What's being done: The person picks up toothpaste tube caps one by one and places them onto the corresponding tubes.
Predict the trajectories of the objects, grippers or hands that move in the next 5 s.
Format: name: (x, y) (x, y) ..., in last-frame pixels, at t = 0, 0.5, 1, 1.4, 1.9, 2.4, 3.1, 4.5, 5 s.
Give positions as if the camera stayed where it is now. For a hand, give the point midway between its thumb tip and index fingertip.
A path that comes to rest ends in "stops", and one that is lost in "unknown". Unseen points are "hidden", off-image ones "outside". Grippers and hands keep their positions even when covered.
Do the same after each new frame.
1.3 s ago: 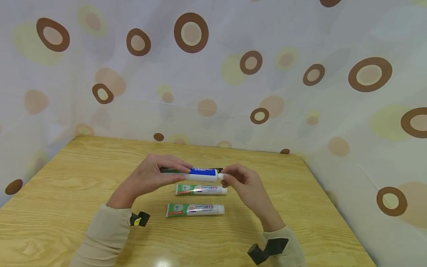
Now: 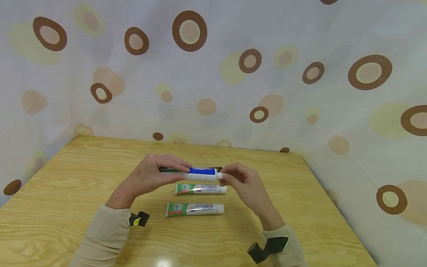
blue, green and white toothpaste tube: (190, 174) (190, 174) (190, 174) (190, 174) (190, 174) (190, 175) (190, 174) (194, 184) (195, 193)
small white toothpaste cap: (220, 176) (221, 176) (220, 176) (222, 176) (221, 176) (222, 177) (221, 176) (224, 185) (225, 195)
left hand: (192, 174) (192, 174) (192, 174) (192, 174) (192, 174) (192, 174) (193, 174) (198, 185) (197, 197)
right hand: (227, 173) (226, 171) (226, 173) (227, 172) (225, 173) (223, 174) (224, 173) (229, 182) (229, 191)

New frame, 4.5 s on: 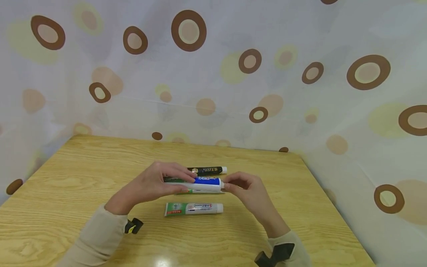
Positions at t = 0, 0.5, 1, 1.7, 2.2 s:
blue, green and white toothpaste tube: (193, 184) (195, 193) (198, 210) (202, 224) (202, 228)
small white toothpaste cap: (223, 185) (225, 194) (227, 208) (230, 221) (229, 226)
left hand: (197, 185) (197, 196) (199, 211) (202, 228) (202, 229)
right hand: (228, 181) (229, 191) (231, 203) (233, 216) (233, 221)

